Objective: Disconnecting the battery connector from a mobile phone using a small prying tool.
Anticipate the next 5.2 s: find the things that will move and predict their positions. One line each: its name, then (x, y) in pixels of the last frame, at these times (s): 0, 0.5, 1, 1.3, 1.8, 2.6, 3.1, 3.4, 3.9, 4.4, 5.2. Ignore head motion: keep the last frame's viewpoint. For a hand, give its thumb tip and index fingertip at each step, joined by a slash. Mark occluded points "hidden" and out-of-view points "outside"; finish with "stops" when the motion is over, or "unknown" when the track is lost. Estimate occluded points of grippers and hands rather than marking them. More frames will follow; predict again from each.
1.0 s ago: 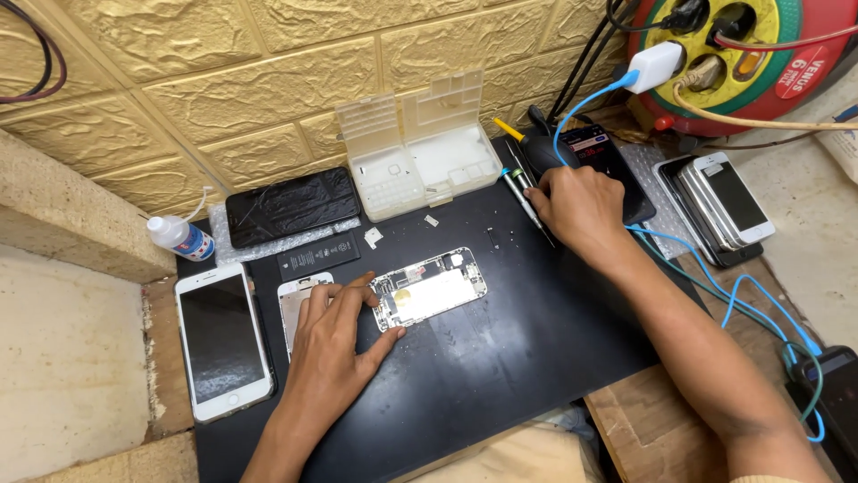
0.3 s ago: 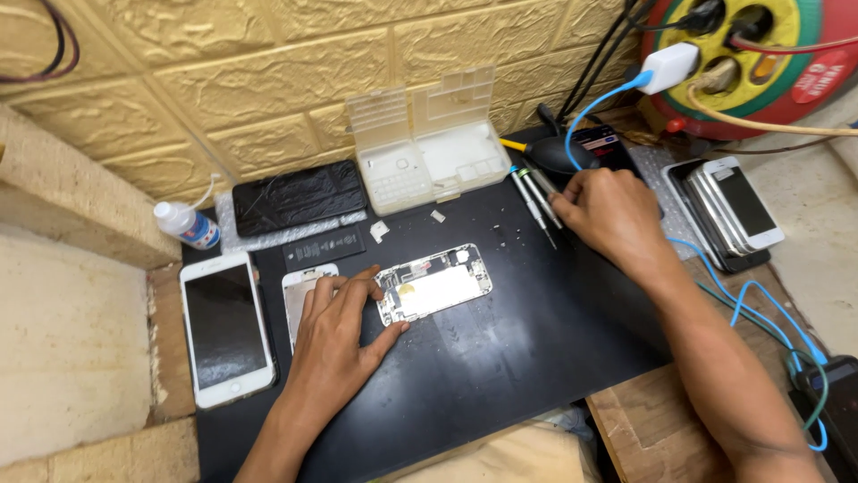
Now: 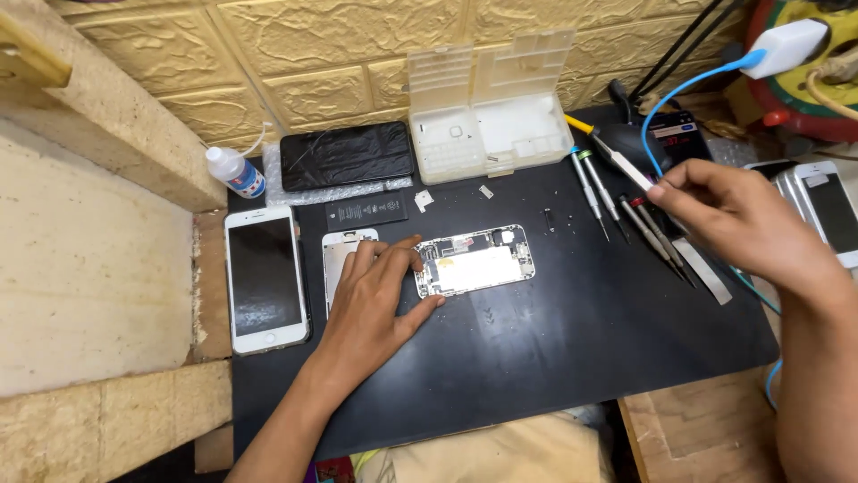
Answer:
metal tweezers: (630, 170) (538, 260) (535, 258) (534, 259) (535, 236) (528, 231) (528, 209) stops
left hand: (439, 299)/(417, 274) (446, 318)/(422, 277) (446, 318)/(422, 277) (444, 314)/(423, 276) (441, 299)/(420, 272) (440, 300)/(418, 273) (438, 299)/(416, 274) (438, 299)/(417, 272) (461, 291)/(464, 245) stops
right hand: (653, 190)/(658, 213) (545, 270)/(537, 269) (524, 260)/(522, 256) (522, 261)/(526, 263) (532, 242)/(531, 232) (521, 235)/(536, 232) (524, 222)/(516, 221) (522, 223)/(517, 221) (522, 224)/(515, 219) (523, 224)/(515, 217) (517, 224)/(516, 227)

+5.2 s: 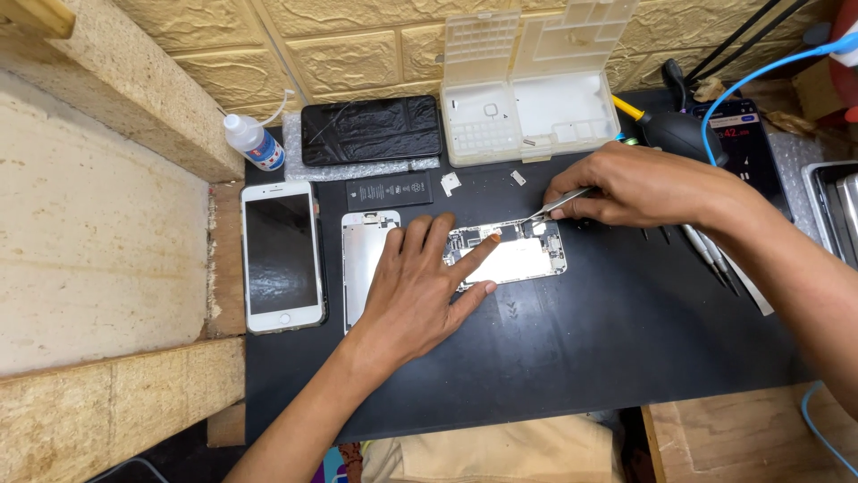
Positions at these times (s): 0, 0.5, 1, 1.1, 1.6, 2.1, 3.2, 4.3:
metal tweezers: (564, 200) (567, 205) (567, 254) (566, 252) (564, 257) (543, 256) (570, 238) (572, 234)
right hand: (555, 217)/(551, 219) (560, 221)/(555, 214) (559, 263)/(562, 258) (554, 258)/(560, 260) (550, 260)/(559, 260) (545, 272)/(554, 260) (562, 249)/(558, 235) (548, 252)/(555, 228)

